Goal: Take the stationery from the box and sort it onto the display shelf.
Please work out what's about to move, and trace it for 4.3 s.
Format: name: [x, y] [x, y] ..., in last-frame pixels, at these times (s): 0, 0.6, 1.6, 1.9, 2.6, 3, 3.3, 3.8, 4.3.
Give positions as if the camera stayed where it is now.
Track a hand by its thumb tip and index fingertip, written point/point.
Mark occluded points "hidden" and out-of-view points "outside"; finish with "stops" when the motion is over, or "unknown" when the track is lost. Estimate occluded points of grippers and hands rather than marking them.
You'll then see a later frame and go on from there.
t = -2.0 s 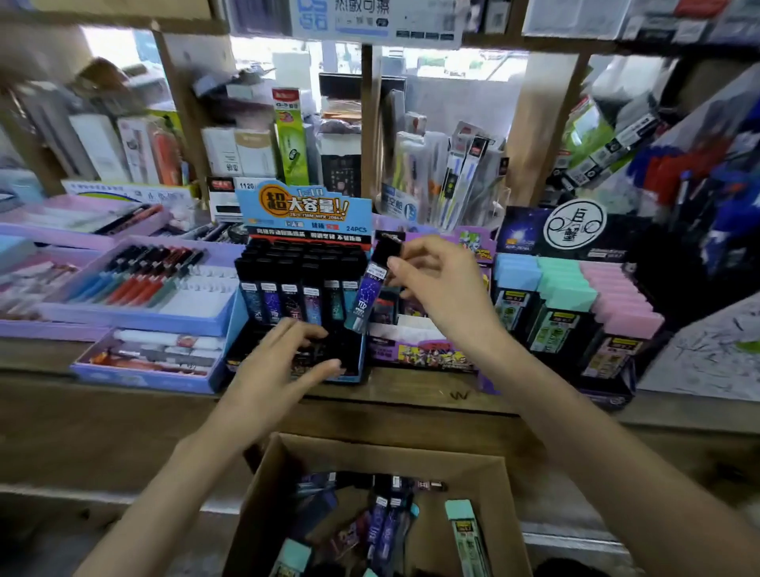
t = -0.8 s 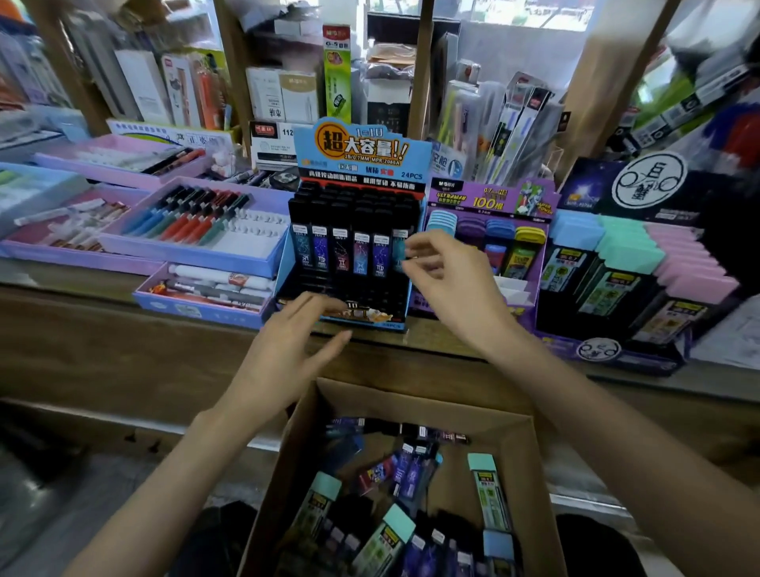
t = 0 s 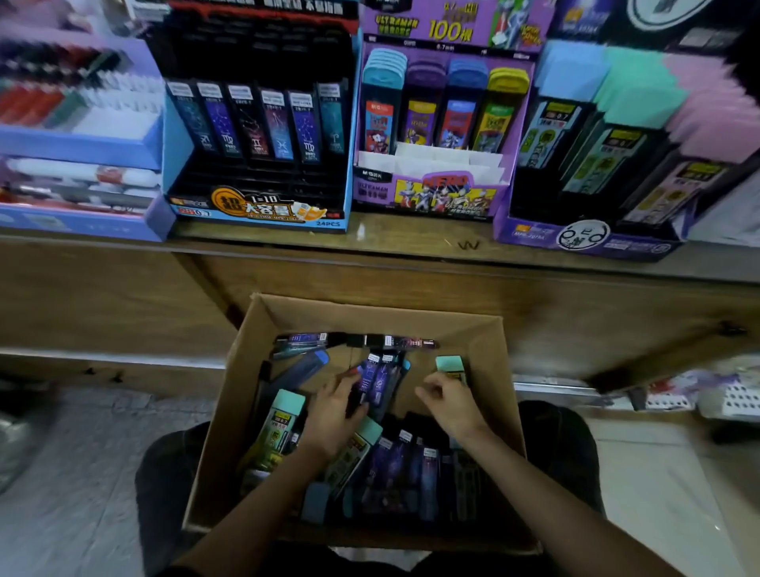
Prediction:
teal black-capped lead case: hidden [402, 368] [420, 400] [409, 392] [455, 302] [454, 186] [352, 74] [328, 107] [331, 118]
violet black-capped lead case: hidden [383, 368] [401, 386] [388, 374] [371, 305] [351, 213] [254, 175] [213, 174] [212, 177]
light blue Ultraman lead case: hidden hidden [387, 405] [373, 394] [365, 356] [345, 280] [254, 243] [217, 238] [217, 237]
dark purple black-capped lead case: hidden [369, 373] [365, 384] [355, 395] hidden hidden hidden hidden hidden
dark blue Ultraman lead case: hidden hidden [341, 396] [347, 366] [330, 305] [298, 196] [189, 159] [154, 165] [155, 170]
left hand: [367, 400]/[359, 373] [374, 395]/[351, 377] [365, 411]/[365, 392] [372, 372]/[380, 366] [377, 304]/[368, 282] [357, 209]/[349, 186] [250, 169]/[252, 156] [213, 172]/[217, 162] [209, 170]/[216, 161]
right hand: [415, 392]/[421, 386] [376, 378]/[398, 376] [391, 401]/[410, 381] [379, 388]/[395, 366] [447, 271]/[432, 277] [476, 134]/[475, 140] [364, 19]/[377, 4] [321, 78]/[330, 53] [329, 57]/[336, 50]

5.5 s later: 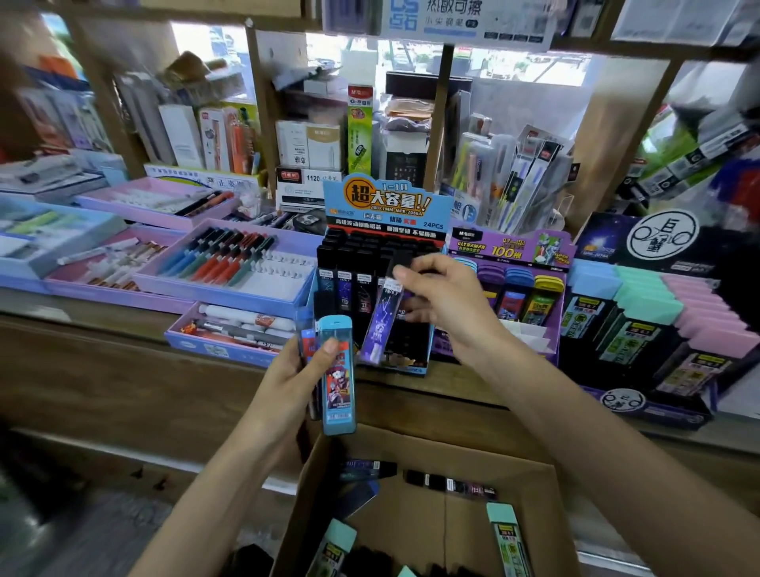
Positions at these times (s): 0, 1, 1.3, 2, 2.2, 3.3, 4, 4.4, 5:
violet black-capped lead case: [385, 312] [330, 291] stops
light blue Ultraman lead case: [337, 375] [276, 382] [293, 378] [437, 345] [483, 285] [454, 303] stops
dark purple black-capped lead case: hidden [256, 331] [276, 328] [397, 350] [391, 351] [413, 355] [392, 271] [345, 281] [340, 292]
dark blue Ultraman lead case: [309, 355] [245, 356] [264, 349] [374, 327] [368, 330] [394, 335] [314, 361] [288, 367] [299, 367]
left hand: [335, 346]/[345, 337] [268, 355]/[276, 336] [286, 351]/[295, 330] [403, 333]/[412, 328] [394, 333]/[404, 335] [419, 339]/[426, 336] [319, 335]/[335, 344] [290, 342]/[306, 345] [299, 340]/[312, 345]
right hand: [393, 273]/[404, 276] [321, 268]/[337, 287] [326, 283]/[335, 296] [458, 319]/[462, 304] [505, 265]/[519, 254] [446, 301]/[447, 307] [408, 250]/[418, 246] [350, 264]/[354, 258] [341, 280]/[356, 289]

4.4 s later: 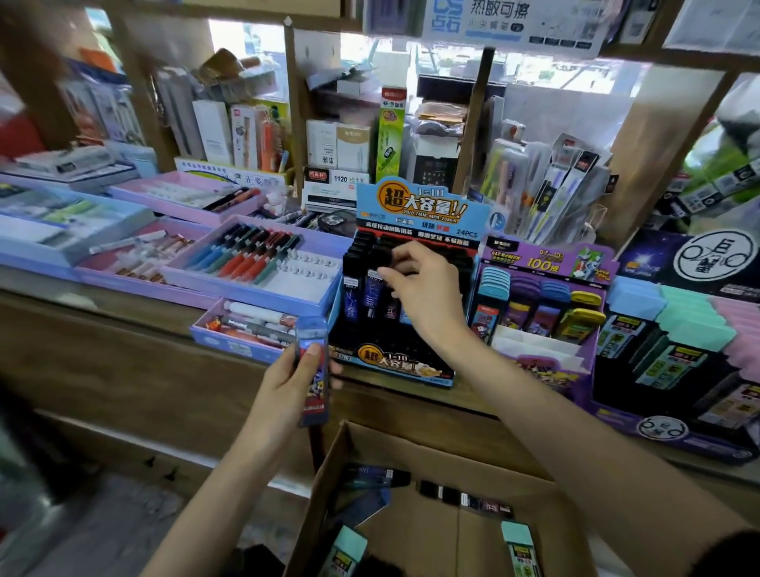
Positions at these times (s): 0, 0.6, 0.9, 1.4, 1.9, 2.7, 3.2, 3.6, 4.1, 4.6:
dark blue Ultraman lead case: [312, 370] [322, 371] [365, 372] [551, 315] [549, 318] stops
left hand: [317, 346]/[333, 350] [326, 344]/[339, 350] [372, 345]/[380, 354] [472, 347]/[452, 322] [468, 342]/[447, 326] [440, 538]/[429, 509] outside/[420, 575] outside outside/[419, 562] [446, 552]/[453, 549]
right hand: [381, 269]/[385, 263] [370, 284]/[384, 295] [382, 317]/[382, 325] [567, 290]/[571, 281] [566, 296]/[567, 288] [542, 539]/[528, 513] outside outside outside [463, 558]/[464, 550]

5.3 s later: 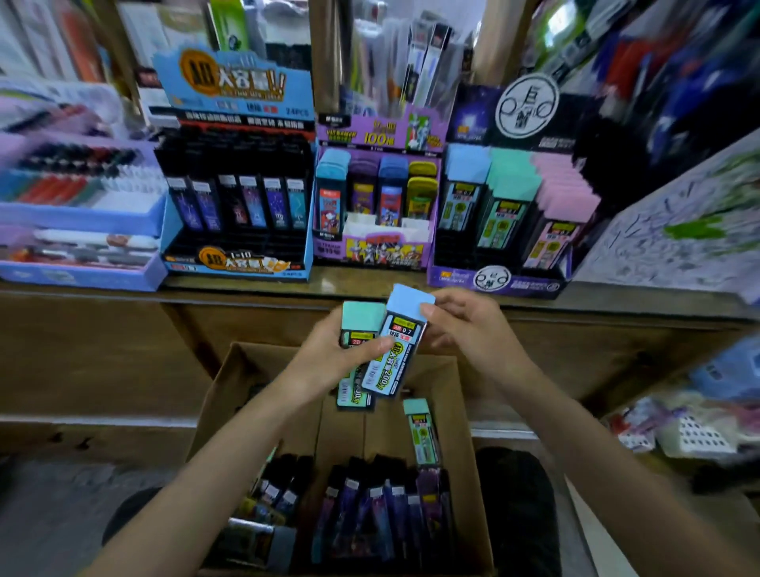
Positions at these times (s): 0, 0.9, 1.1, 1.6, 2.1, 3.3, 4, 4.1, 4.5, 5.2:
wide blue-capped lead case: [397, 341] [470, 173] [460, 187] [458, 199] [460, 205] stops
wide green-capped lead case: [357, 356] [373, 259] [368, 263] [369, 265] [391, 254] [504, 214] [504, 221] stops
wide green-capped lead case: [420, 431] [420, 431] [420, 431] [420, 431] [420, 431] [420, 431] [420, 431] [420, 431] [420, 431] [374, 434]
left hand: [393, 340]/[386, 319] [386, 222]/[394, 218] [384, 225]/[391, 222] [385, 228]/[394, 223] [399, 213]/[407, 204] [441, 258]/[426, 235] [427, 312]/[427, 296] [413, 353]/[412, 339] [406, 432]/[396, 422] [369, 445]/[366, 444]
right hand: [420, 304]/[417, 307] [490, 144]/[487, 137] [477, 157]/[474, 147] [475, 168]/[474, 157] [480, 174]/[479, 158] [519, 175]/[513, 165] [508, 227]/[501, 214] [484, 288]/[476, 283] [456, 405]/[464, 391] [441, 421]/[433, 411]

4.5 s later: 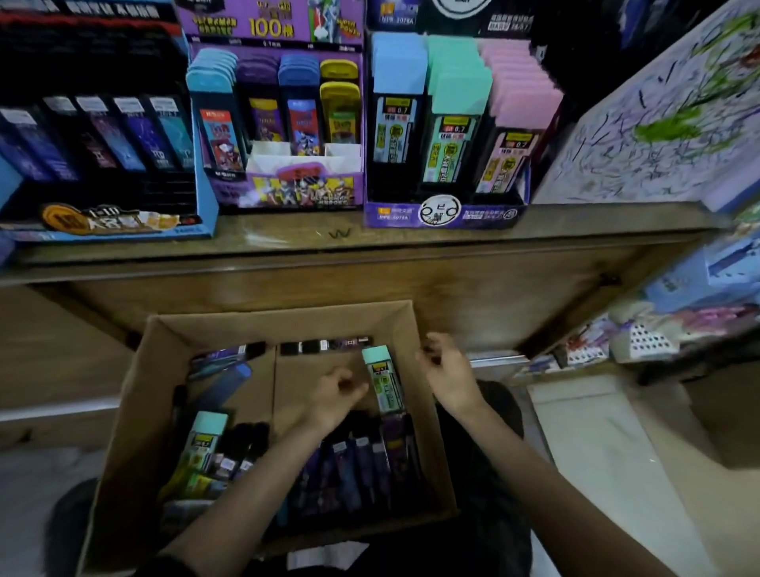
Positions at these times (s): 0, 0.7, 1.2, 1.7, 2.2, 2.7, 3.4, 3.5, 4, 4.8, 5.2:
wide green-capped lead case: [384, 379] [331, 393] [287, 417] [282, 424] [281, 427] [277, 427] [274, 417] [278, 414] [298, 338] [195, 213] outside
indigo black-capped lead case: hidden hidden hidden hidden hidden hidden [357, 450] [359, 442] [348, 328] [341, 191] [85, 86]
blue black-capped lead case: hidden hidden hidden hidden hidden hidden [346, 462] [347, 454] [334, 351] [234, 235] outside
left hand: [365, 387]/[355, 377] [328, 405]/[325, 405] [285, 430]/[283, 429] [280, 436]/[278, 434] [279, 438]/[276, 436] [274, 442]/[272, 437] [273, 427]/[276, 425] [279, 426]/[277, 417] [321, 360]/[320, 338] [223, 240]/[237, 217] outside
right hand: [415, 352]/[423, 337] [398, 375]/[390, 364] [344, 430]/[349, 396] [347, 449]/[341, 420] [341, 443]/[332, 432] [343, 445]/[339, 417] [343, 452]/[340, 422] [341, 440]/[342, 417] [328, 322]/[336, 297] [335, 130]/[337, 109] [69, 11]/[65, 1]

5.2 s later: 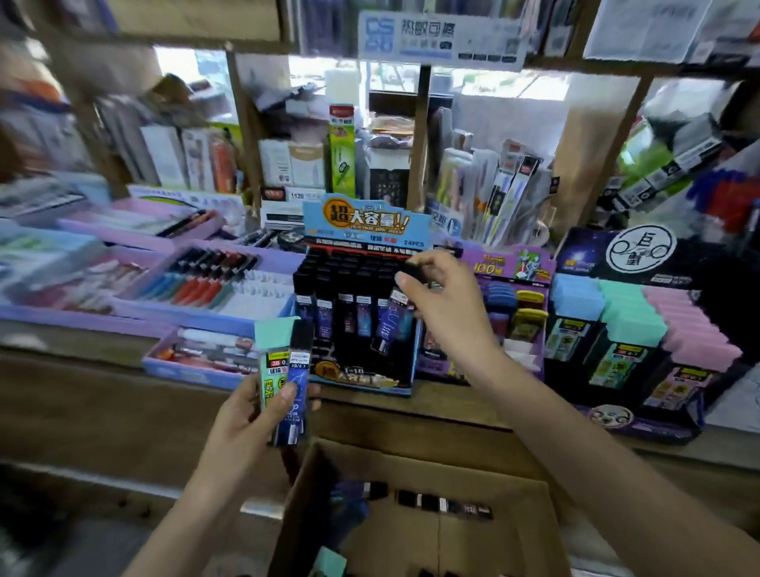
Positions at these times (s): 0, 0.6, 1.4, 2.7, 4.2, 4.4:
wide green-capped lead case: [275, 371] [236, 370] [290, 350] [298, 373] [637, 364] [631, 366]
indigo black-capped lead case: [394, 310] [346, 310] hidden [341, 318] stops
blue black-capped lead case: [294, 382] [262, 382] [312, 361] [360, 319] [380, 325] [380, 325]
left hand: [293, 391]/[303, 373] [254, 388]/[266, 369] [305, 366]/[311, 348] [301, 374]/[313, 363] [555, 389]/[549, 366] [557, 385]/[544, 365]
right hand: [397, 271]/[404, 272] [337, 286]/[341, 274] [319, 321]/[320, 307] [361, 295]/[364, 272] [651, 335]/[642, 321] [650, 341]/[643, 323]

